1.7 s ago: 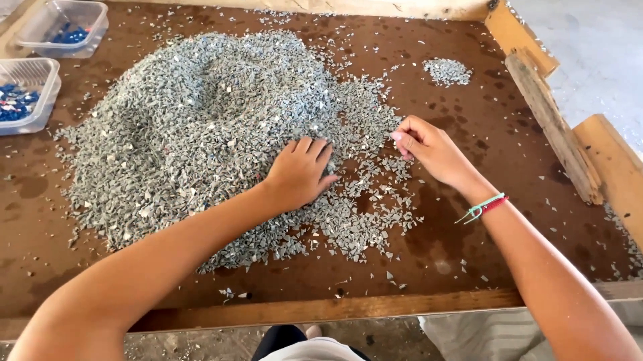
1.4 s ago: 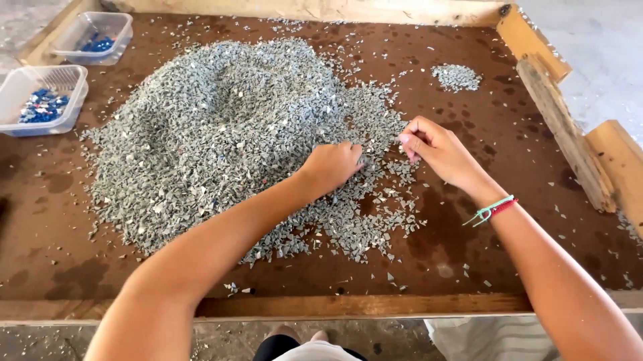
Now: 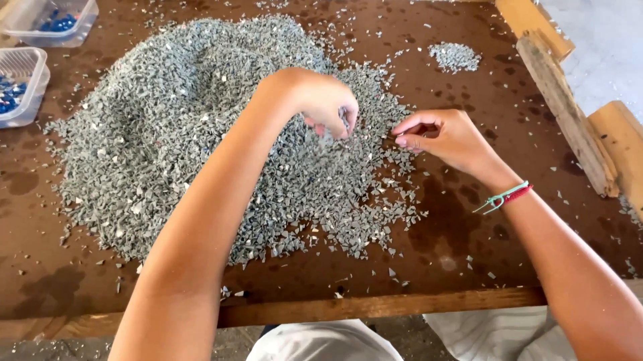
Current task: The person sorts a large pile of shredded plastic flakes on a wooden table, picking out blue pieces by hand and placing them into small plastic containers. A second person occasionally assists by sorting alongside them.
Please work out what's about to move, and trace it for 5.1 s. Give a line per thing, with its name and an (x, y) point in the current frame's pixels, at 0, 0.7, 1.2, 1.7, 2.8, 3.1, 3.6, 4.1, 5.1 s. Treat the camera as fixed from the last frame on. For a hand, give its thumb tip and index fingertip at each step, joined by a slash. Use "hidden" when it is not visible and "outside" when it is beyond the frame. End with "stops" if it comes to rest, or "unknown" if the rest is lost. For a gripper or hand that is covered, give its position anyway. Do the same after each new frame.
small blue plastic flake: hidden hidden hidden (317, 169) (334, 147) (344, 143) hidden hidden hidden
left hand: (342, 134)/(346, 134) (311, 160)/(309, 161) (318, 168)/(314, 171) (314, 170)/(313, 170) (332, 151)/(333, 148) (336, 144)/(338, 139) (353, 188)/(354, 185) (368, 201)/(362, 194) (355, 166)/(354, 165)
right hand: (397, 140)/(395, 133) (386, 155)/(382, 146) (388, 156)/(384, 148) (391, 153)/(387, 146) (374, 154)/(371, 147) (362, 161)/(346, 154) (350, 185)/(341, 185) (352, 178)/(354, 194) (374, 155)/(353, 149)

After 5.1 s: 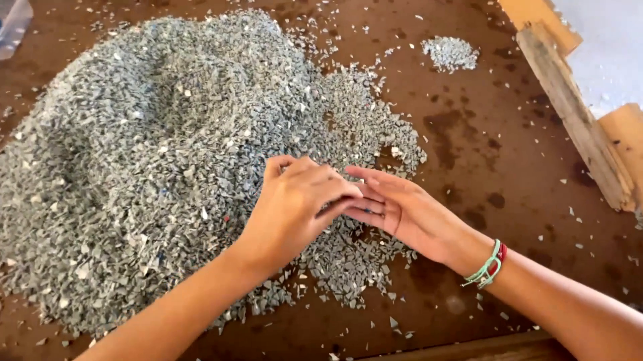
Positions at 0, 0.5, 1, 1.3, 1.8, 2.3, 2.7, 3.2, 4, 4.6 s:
small blue plastic flake: hidden hidden hidden hidden hidden (297, 211) (304, 203) (309, 198) (67, 160) outside
left hand: (353, 200)/(352, 199) (361, 206)/(358, 217) (341, 181)/(333, 204) (289, 139)/(285, 152) (255, 118)/(260, 145) (265, 122)/(265, 142) (259, 126)/(260, 148) (268, 131)/(265, 149) outside outside
right hand: (374, 181)/(348, 170) (386, 177)/(357, 171) (396, 147)/(356, 135) (322, 192)/(325, 172) (302, 232)/(301, 212) (296, 220)/(300, 211) (304, 207)/(307, 202) (306, 203)/(306, 194) (321, 103)/(310, 126) outside

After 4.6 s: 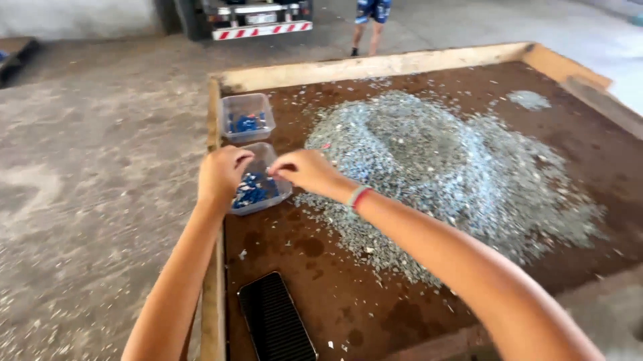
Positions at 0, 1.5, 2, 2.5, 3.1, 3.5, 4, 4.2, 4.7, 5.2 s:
loose layer of grey plastic flakes: (532, 186) (532, 186) (532, 186) (532, 186) (560, 176) (558, 167) (621, 150) stops
small blue plastic flake: hidden hidden hidden hidden hidden hidden hidden (495, 130) (509, 118) (557, 130)
left hand: (255, 159)/(255, 157) (224, 164)/(229, 177) unknown
right hand: (277, 173)/(269, 172) (393, 169)/(378, 164) (591, 138)/(584, 140) (575, 135)/(564, 138) (504, 154)/(482, 133) (509, 118)/(502, 105) (495, 142)/(491, 139) (498, 135)/(492, 131) (515, 119)/(504, 111) (566, 132)/(545, 117)

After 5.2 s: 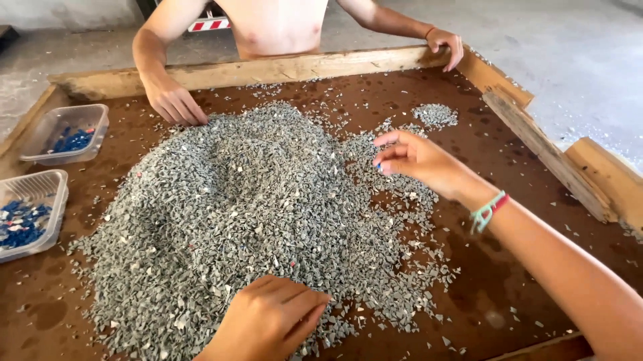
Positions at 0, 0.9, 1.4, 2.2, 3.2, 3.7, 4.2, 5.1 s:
loose layer of grey plastic flakes: (390, 231) (390, 231) (390, 231) (390, 231) (379, 204) (378, 207) (404, 202) (386, 217)
left hand: (320, 306)/(329, 298) (298, 301)/(306, 294) (59, 191)/(58, 189) (27, 220)/(7, 239) (384, 154)/(361, 141) (423, 144)/(407, 132) (441, 293)/(437, 264) unknown
right hand: (380, 172)/(375, 148) (338, 284)/(319, 261) unknown

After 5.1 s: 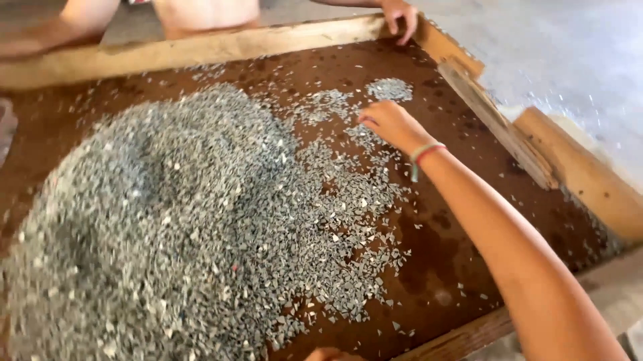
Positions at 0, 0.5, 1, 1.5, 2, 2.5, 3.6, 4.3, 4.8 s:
loose layer of grey plastic flakes: (342, 211) (342, 211) (342, 211) (342, 215) (349, 204) (353, 202) (371, 214) stops
right hand: (363, 126)/(361, 127) (326, 120)/(322, 117) (335, 109)/(341, 114) (402, 142)/(426, 154) (419, 142)/(426, 149) (425, 131)/(435, 144) (439, 141)/(432, 134) (432, 147)/(423, 147) (433, 149)/(426, 150)

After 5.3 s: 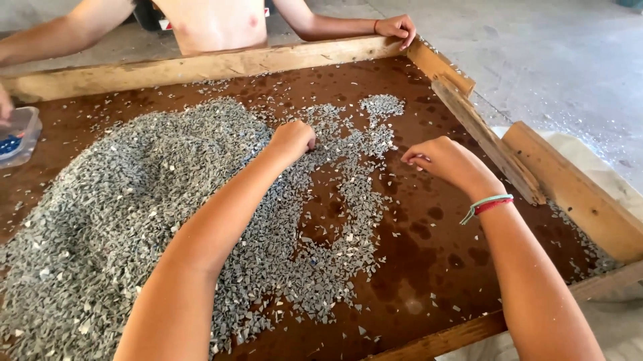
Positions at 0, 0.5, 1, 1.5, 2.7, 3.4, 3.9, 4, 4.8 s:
small blue plastic flake: hidden hidden (328, 139) (346, 164) (456, 128) (416, 143) (355, 179) (341, 193) (345, 188)
left hand: (306, 147)/(310, 149) (307, 144)/(308, 145) (324, 140)/(326, 138) (342, 162)/(345, 161) (344, 205)/(348, 206) (323, 260)/(323, 254) (310, 241)/(317, 235) (306, 231)/(310, 226) (313, 254)/(318, 249)
right hand: (413, 163)/(408, 166) (407, 163)/(400, 167) (380, 159)/(368, 157) (354, 169)/(337, 163) (462, 109)/(452, 106) (414, 125)/(407, 122) (360, 160)/(343, 165) (347, 177)/(328, 182) (350, 170)/(332, 176)

